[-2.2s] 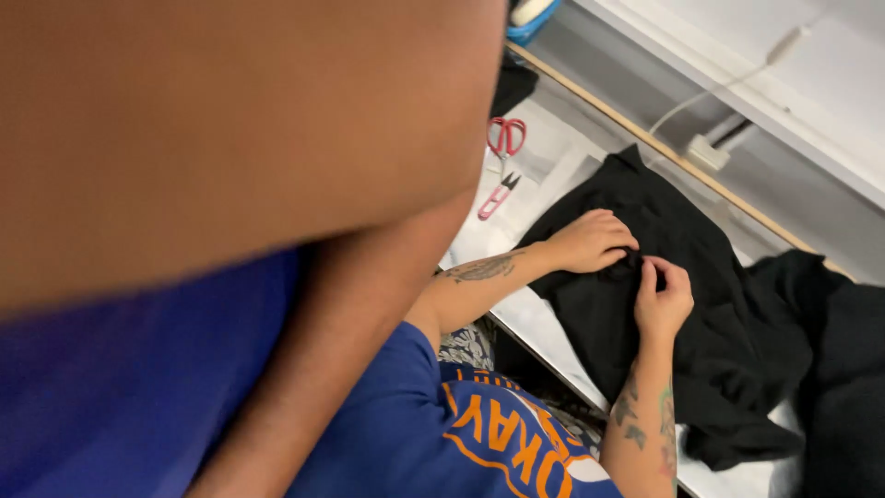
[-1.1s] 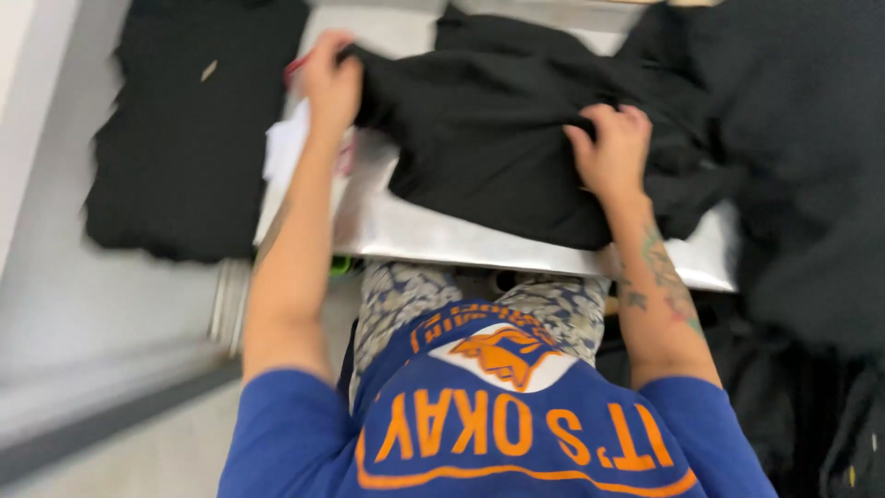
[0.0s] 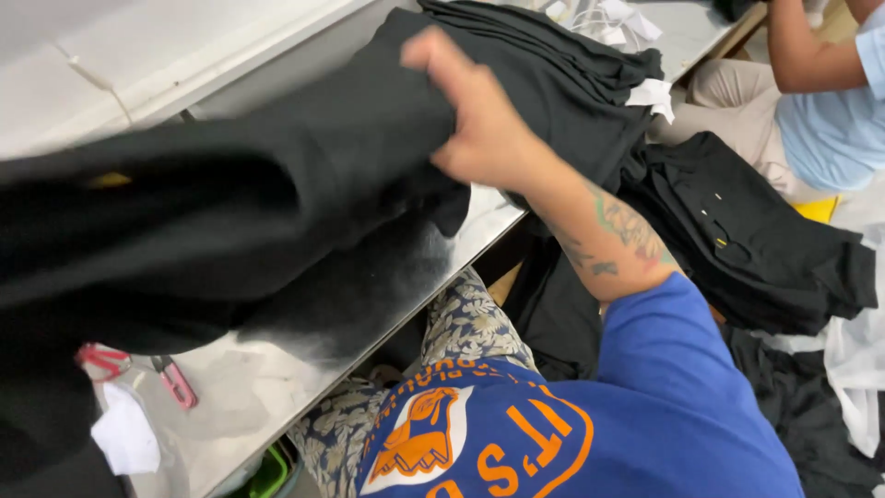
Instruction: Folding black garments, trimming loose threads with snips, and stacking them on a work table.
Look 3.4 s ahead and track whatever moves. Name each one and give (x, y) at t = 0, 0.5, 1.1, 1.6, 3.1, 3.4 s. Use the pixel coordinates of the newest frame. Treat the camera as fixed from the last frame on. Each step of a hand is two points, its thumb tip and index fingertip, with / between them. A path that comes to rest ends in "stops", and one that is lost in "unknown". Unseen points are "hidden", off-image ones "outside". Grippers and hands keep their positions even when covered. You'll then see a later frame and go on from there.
black T-shirt: (235, 214) (308, 225) (309, 235) (336, 238) (335, 261) (341, 260)
right hand: (397, 120)/(395, 82) (347, 204)/(326, 158) (447, 223)/(426, 206) (458, 184)/(453, 178) (476, 210)/(466, 214) (452, 202)/(473, 207)

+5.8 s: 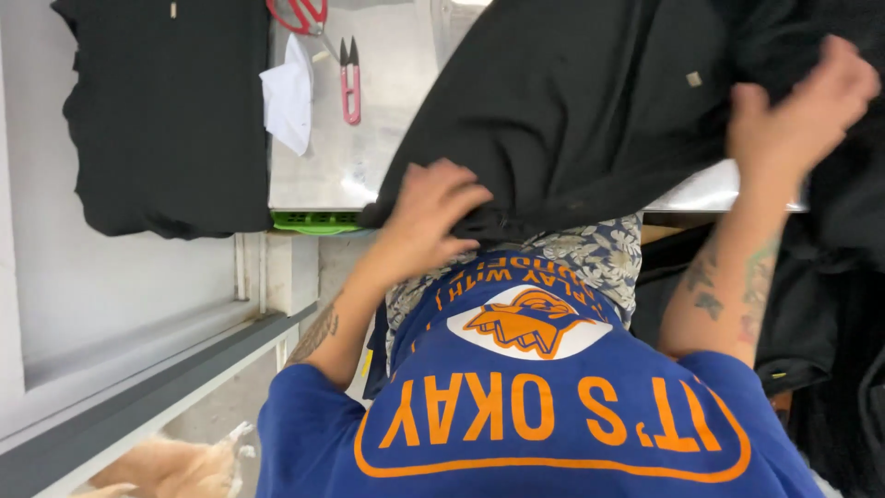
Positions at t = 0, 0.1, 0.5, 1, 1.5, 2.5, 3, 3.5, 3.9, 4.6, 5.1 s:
black T-shirt: (581, 118) (577, 121) (580, 122) (589, 140) (576, 120) (581, 117) (574, 93) (656, 101) (733, 65) (621, 72) (563, 76)
pink thread snips: (350, 83) (350, 83) (350, 83) (350, 83) (350, 83) (329, 90) (320, 93) (297, 80) stops
left hand: (474, 234)/(481, 197) (435, 188)/(427, 162) (441, 215)/(433, 210) (466, 272)/(453, 270) (482, 98)/(459, 86) (356, 40)/(333, 8) (329, 88)/(311, 80) (439, 146)/(428, 135) (474, 115)/(486, 93) unknown
right hand: (745, 89)/(822, 38) (654, 33)/(700, 3) unknown

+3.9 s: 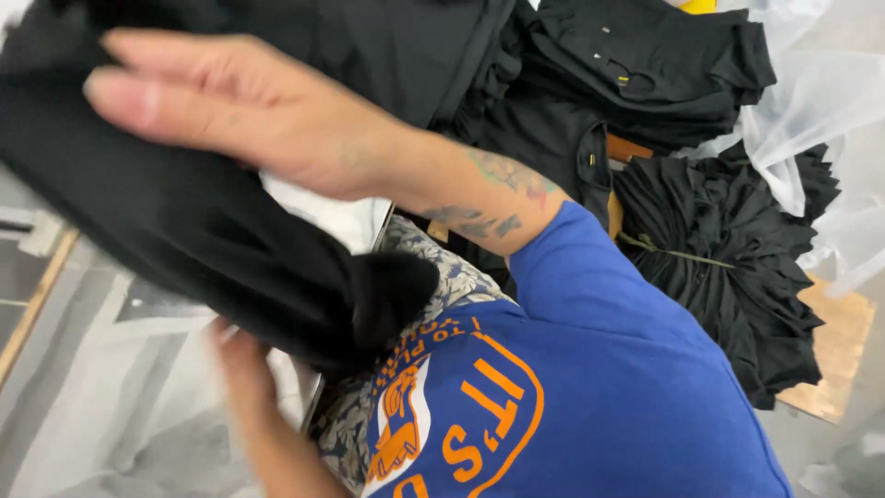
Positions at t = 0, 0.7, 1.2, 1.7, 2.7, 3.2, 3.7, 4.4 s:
black T-shirt: (207, 228) (205, 282) (204, 313) (224, 318) (347, 178) (331, 186) (306, 198) (208, 289)

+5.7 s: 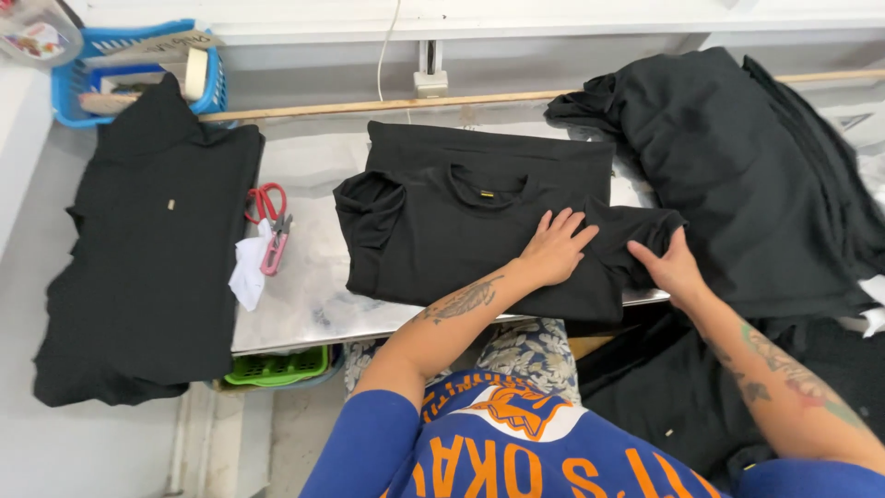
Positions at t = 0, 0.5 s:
left hand: (578, 253)/(595, 229) (572, 244)/(571, 229)
right hand: (622, 237)/(663, 217) (596, 267)/(597, 252)

